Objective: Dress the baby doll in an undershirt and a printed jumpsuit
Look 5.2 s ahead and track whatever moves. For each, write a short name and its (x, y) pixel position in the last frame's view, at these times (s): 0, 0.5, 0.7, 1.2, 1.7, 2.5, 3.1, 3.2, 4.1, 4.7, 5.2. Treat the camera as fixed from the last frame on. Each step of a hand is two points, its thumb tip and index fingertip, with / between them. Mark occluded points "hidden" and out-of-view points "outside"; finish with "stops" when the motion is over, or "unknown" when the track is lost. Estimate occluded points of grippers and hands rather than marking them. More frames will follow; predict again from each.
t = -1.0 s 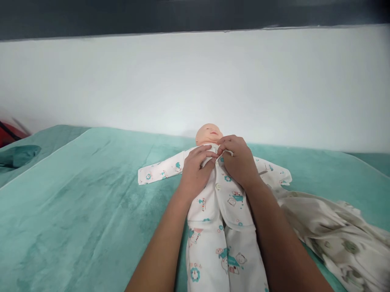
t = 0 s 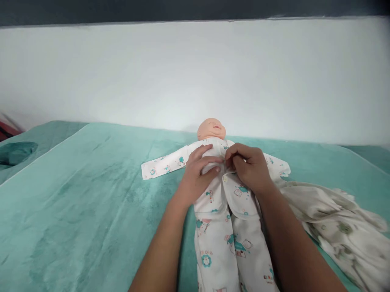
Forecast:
white baby top with teal print: (224, 178) (226, 178) (227, 178) (228, 178) (228, 177) (228, 175) (233, 174) (232, 174) (231, 176) (199, 173) (189, 181)
left hand: (218, 168)/(223, 163) (225, 180)/(225, 180) (227, 180)/(224, 180) (228, 181)/(223, 179) (224, 169)/(215, 177) (192, 158)/(191, 158) (171, 161)/(176, 147) (180, 157)/(186, 146) (180, 153)/(184, 146) (172, 154)/(173, 147) (173, 153)/(174, 144)
right hand: (236, 161)/(227, 163) (235, 174)/(230, 173) (233, 172)/(228, 174) (234, 170)/(231, 172) (245, 165)/(240, 166) (272, 167)/(279, 164) (261, 164)/(270, 157) (255, 170)/(268, 163) (237, 156)/(234, 154) (183, 158)/(185, 157) (191, 154)/(191, 158)

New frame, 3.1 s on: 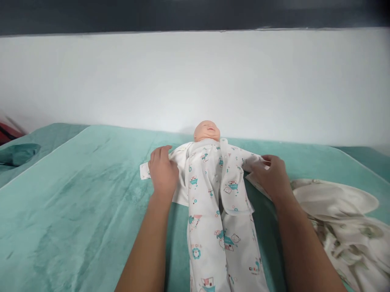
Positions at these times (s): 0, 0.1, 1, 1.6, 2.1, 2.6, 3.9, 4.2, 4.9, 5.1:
baby doll: (212, 169) (212, 169) (212, 169) (210, 170) (215, 171) (230, 171) (211, 167) stops
white baby top with teal print: (227, 174) (226, 174) (220, 175) (191, 170) (181, 178) (184, 180) (238, 176) (239, 175) (242, 173) (251, 171)
left hand: (168, 162)/(173, 149) (177, 158)/(183, 148) (177, 154)/(181, 147) (170, 155)/(171, 149) (171, 155)/(172, 146) (167, 164)/(175, 159) (209, 151)/(215, 144) (224, 156)/(232, 149) (227, 160)/(235, 154) (229, 160)/(235, 159)
right hand: (255, 164)/(264, 158) (249, 170)/(261, 163) (228, 157)/(226, 155) (180, 159)/(182, 158) (188, 156)/(187, 159) (205, 144)/(205, 147) (230, 149)/(228, 140) unknown

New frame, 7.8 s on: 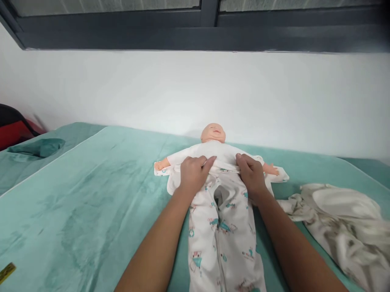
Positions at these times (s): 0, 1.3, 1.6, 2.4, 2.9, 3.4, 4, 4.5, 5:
baby doll: (216, 166) (216, 166) (216, 166) (216, 166) (216, 166) (216, 166) (219, 185) (213, 167) (132, 156)
white baby pants with teal print: (222, 227) (231, 277) (229, 279) hidden hidden hidden (142, 240) stops
left hand: (212, 159)/(204, 172) (208, 259)/(205, 237) outside/(225, 261) unknown
right hand: (236, 157)/(245, 170) (260, 257)/(251, 239) outside/(255, 263) unknown

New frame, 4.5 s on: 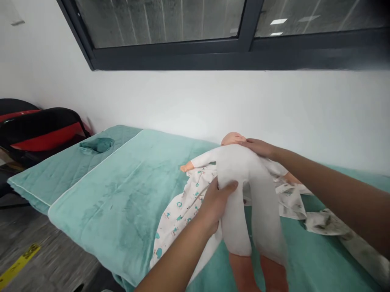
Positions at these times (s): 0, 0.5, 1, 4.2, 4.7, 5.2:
baby doll: (243, 170) (172, 155) (175, 158) stops
white baby top with teal print: (286, 196) (286, 196) (258, 190) hidden hidden hidden
white baby pants with teal print: (183, 219) (183, 219) (198, 223) hidden hidden hidden
cream baby top with olive print: (338, 227) (338, 227) (338, 227) (338, 227) (367, 231) outside
left hand: (238, 181)/(236, 178) (162, 158)/(166, 160) (192, 224)/(189, 201) unknown
right hand: (237, 143)/(236, 147) (185, 135)/(186, 138) (238, 176)/(245, 176) outside outside unknown

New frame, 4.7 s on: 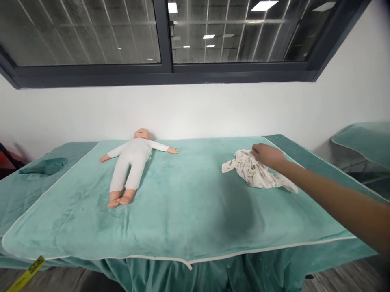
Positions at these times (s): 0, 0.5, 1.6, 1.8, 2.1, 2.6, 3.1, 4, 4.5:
cream baby top with olive print: (251, 166) (265, 115) (197, 190) (191, 194) (191, 195) (166, 172) (206, 214) (196, 200) (208, 187)
cream baby pants with olive print: (282, 182) (245, 153) (264, 183) (278, 184) (283, 181) stops
right hand: (252, 151)/(254, 154) (292, 85)/(280, 93) (261, 173)/(251, 170) (275, 177)/(270, 175) (217, 182)/(211, 171) (185, 148)/(184, 151) (233, 204)/(231, 198) (224, 165)/(216, 160) (249, 158)/(244, 161)

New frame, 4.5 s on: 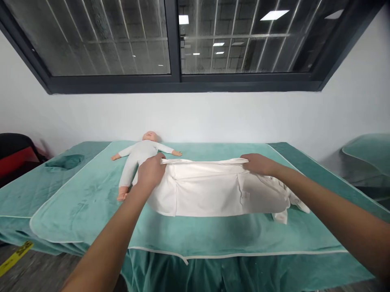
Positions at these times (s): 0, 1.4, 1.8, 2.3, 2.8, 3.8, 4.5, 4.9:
cream baby top with olive print: (207, 188) (202, 175) (203, 174) (204, 175) (203, 174) stops
left hand: (163, 161)/(164, 160) (192, 161)/(190, 158) (194, 165)/(194, 161) (200, 165)/(197, 161) (198, 169)/(197, 164) (188, 194)/(191, 195) (186, 193)/(190, 191) (186, 193)/(190, 191)
right hand: (246, 163)/(242, 165) (206, 160)/(208, 158) (197, 166)/(196, 161) (203, 164)/(202, 159) (201, 167)/(202, 161) (207, 192)/(207, 181) (235, 165)/(238, 167) (245, 155)/(247, 156)

